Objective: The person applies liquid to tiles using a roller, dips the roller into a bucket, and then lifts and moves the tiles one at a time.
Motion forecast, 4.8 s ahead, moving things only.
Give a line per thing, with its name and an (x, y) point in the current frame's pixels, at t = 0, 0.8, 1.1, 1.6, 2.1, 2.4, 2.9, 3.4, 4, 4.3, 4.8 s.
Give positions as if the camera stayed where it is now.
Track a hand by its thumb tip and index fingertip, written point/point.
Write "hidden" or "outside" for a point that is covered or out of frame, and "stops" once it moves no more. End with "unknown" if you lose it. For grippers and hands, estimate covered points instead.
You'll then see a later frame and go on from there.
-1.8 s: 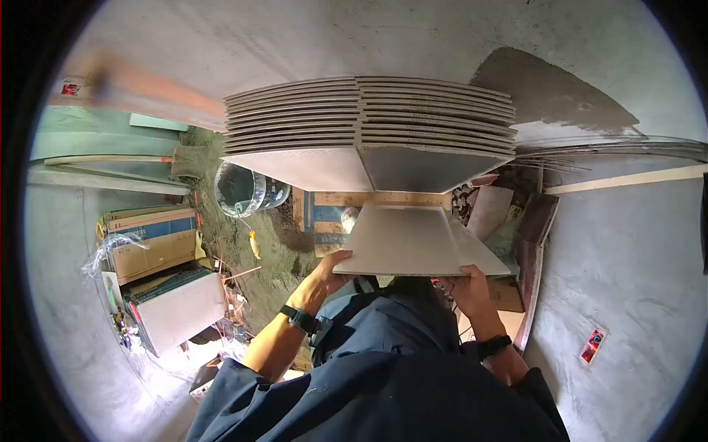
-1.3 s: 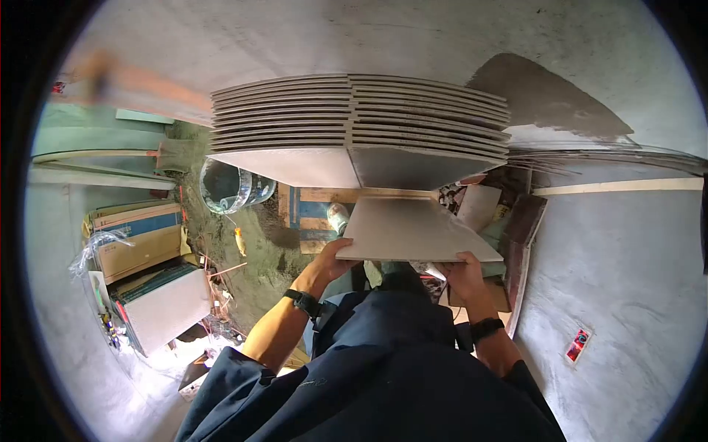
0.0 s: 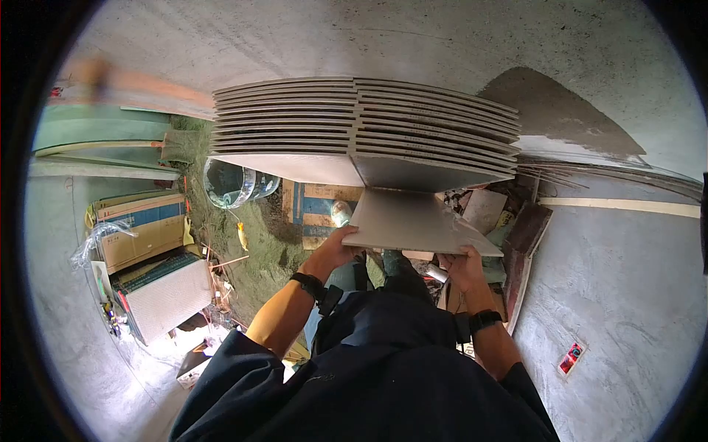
large beige ceramic tile: (412, 223) (421, 204) (420, 189) (417, 183) (422, 179) stops
left hand: (355, 226)/(364, 227) (345, 189)/(357, 193) (363, 180)/(362, 182) (362, 163)/(356, 171) (365, 161)/(356, 166) (365, 159)/(358, 166) (365, 158)/(358, 166) (364, 159)/(359, 167) (265, 277)/(262, 283) (259, 294)/(255, 299) (231, 284)/(230, 286)
right hand: (461, 244)/(452, 239) (469, 201)/(451, 205) (474, 184)/(456, 196) (472, 176)/(461, 194) (462, 248)/(462, 254) (504, 186)/(502, 187) (508, 177)/(504, 189) (510, 179)/(507, 191) (463, 257)/(464, 254) (427, 284)/(430, 284) (341, 279)/(349, 284)

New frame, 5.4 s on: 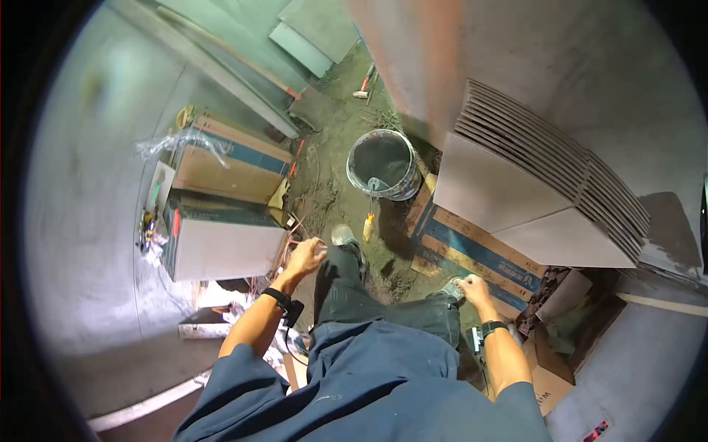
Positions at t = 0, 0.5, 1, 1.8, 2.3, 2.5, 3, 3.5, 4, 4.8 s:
paint roller with yellow handle: (372, 203) (373, 200) (371, 179) (378, 170) (373, 163) (378, 170) (374, 162) (375, 161) (377, 162) (362, 162)
left hand: (326, 254)/(321, 246) (328, 219)/(330, 217) (330, 220)/(330, 220) (319, 197)/(319, 198) (323, 196)/(322, 197) (323, 197)/(321, 199) (323, 195)/(321, 197) (322, 194)/(320, 196) (322, 198)/(321, 199) (336, 224)/(334, 226)
right hand: (461, 282)/(464, 285) (363, 231)/(380, 229) (365, 209)/(369, 210) (379, 179)/(383, 181) (374, 175)/(381, 176) (378, 177)/(383, 180) (374, 174)/(379, 176) (374, 170)/(380, 170) (374, 172)/(379, 172) (365, 201)/(373, 194)

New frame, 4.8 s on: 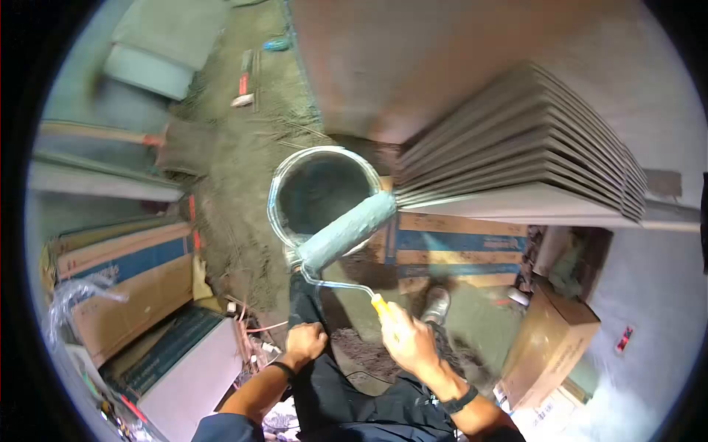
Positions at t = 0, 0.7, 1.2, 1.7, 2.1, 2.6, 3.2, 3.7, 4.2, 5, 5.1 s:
paint roller with yellow handle: (343, 260) (547, 250) (528, 243) (492, 240) (469, 236) (447, 230) (430, 228) (461, 238) (460, 231) (508, 240) (516, 239)
left hand: (323, 334)/(319, 333) (334, 336)/(327, 335) (334, 336)/(326, 335) (332, 335)/(325, 333) (331, 335)/(324, 333) (324, 334)/(319, 331) (324, 329)/(321, 329) (335, 335)/(330, 333) (344, 335)/(339, 335) (337, 338)/(330, 336) (339, 337)/(333, 336)
right hand: (387, 325)/(392, 305) (530, 344)/(546, 327) (517, 328)/(530, 309) (488, 304)/(497, 291) (466, 285)/(475, 274) (443, 271)/(450, 262) (422, 255)/(427, 252) (454, 266)/(457, 263) (456, 259)/(457, 256) (498, 284)/(506, 273) (505, 288)/(512, 277)

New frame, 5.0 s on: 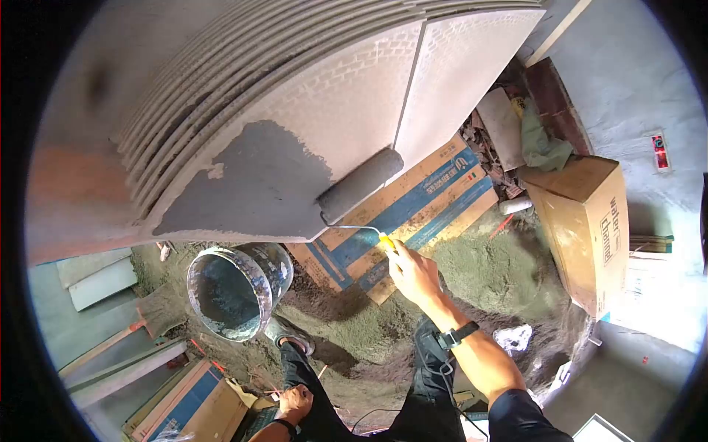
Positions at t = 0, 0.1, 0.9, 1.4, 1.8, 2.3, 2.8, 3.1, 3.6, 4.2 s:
paint roller with yellow handle: (362, 204) (360, 201) (346, 159) (345, 152) (351, 175) (356, 187) (360, 201) (360, 206) (362, 212) (308, 236)
left hand: (308, 393)/(304, 393) (306, 392)/(304, 392) (317, 396)/(313, 397) (316, 396)/(314, 397) (316, 395)/(313, 397) (316, 395)/(314, 396) (311, 393)/(309, 394) (301, 388)/(300, 390) (289, 382)/(288, 383) (280, 382)/(278, 384)
right hand: (394, 260)/(394, 240) (397, 263)/(397, 243) (420, 289)/(427, 250) (420, 285)/(428, 243) (409, 273)/(410, 247) (402, 263)/(403, 240) (393, 254)/(394, 236) (391, 251)/(390, 237) (383, 244)/(384, 236) (367, 339)/(368, 314)

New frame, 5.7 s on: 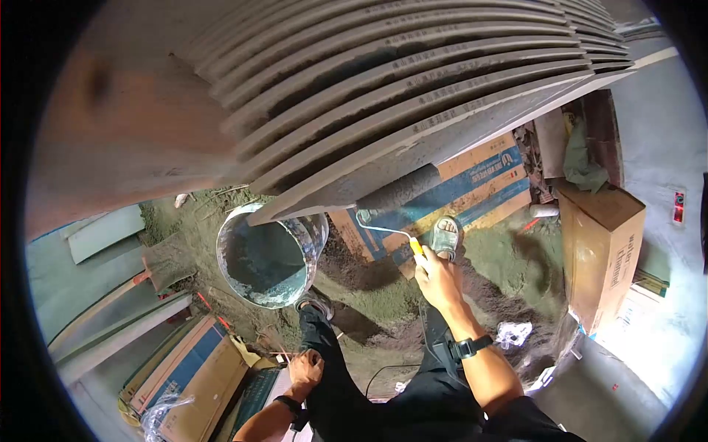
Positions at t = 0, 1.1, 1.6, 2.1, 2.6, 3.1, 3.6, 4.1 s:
paint roller with yellow handle: (396, 208) (423, 215) (524, 174) (497, 166) (477, 176) (450, 183) (432, 187) (422, 189)
left hand: (321, 360)/(318, 358) (327, 353)/(325, 354) (334, 347)/(330, 350) (330, 346)/(326, 349) (333, 346)/(330, 349) (333, 349)/(329, 353) (327, 348)/(324, 350) (327, 347)/(324, 349)
right hand: (419, 267)/(422, 250) (446, 264)/(446, 247) (563, 310)/(582, 273) (535, 281)/(545, 247) (505, 258)/(509, 233) (472, 235)/(473, 221) (446, 228)/(446, 212) (431, 221)/(433, 213)

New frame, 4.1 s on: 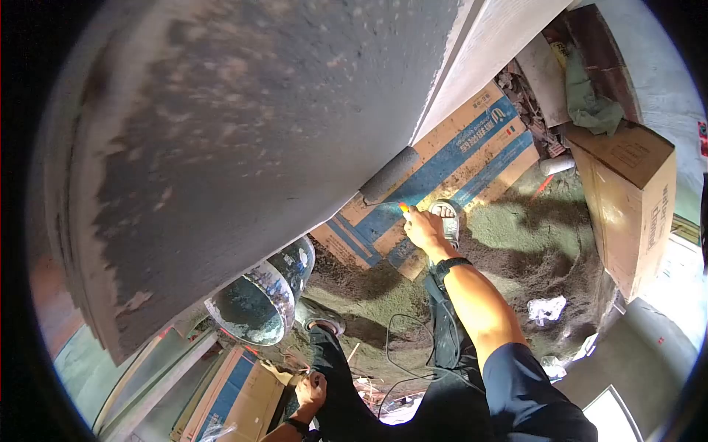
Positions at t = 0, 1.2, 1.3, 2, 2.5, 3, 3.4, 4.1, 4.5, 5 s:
paint roller with yellow handle: (389, 186) (309, 280) (307, 308) (261, 316) (227, 366) (290, 284) (324, 245) (334, 235) (290, 282) (238, 353)
left hand: (323, 377)/(322, 378) (318, 378)/(315, 377) (316, 377)/(314, 377) (306, 384)/(303, 381) (300, 383)/(297, 381) (303, 390)/(302, 386) (312, 394)/(312, 390) (314, 391)/(314, 388) (306, 387)/(306, 384) (301, 384)/(300, 382)
right hand: (408, 221)/(410, 212) (454, 436)/(449, 419) outside/(438, 441) (371, 432)/(367, 415) outside (348, 363)/(350, 338) (356, 292)/(361, 274) (356, 271)/(361, 260) (342, 355)/(349, 330) outside

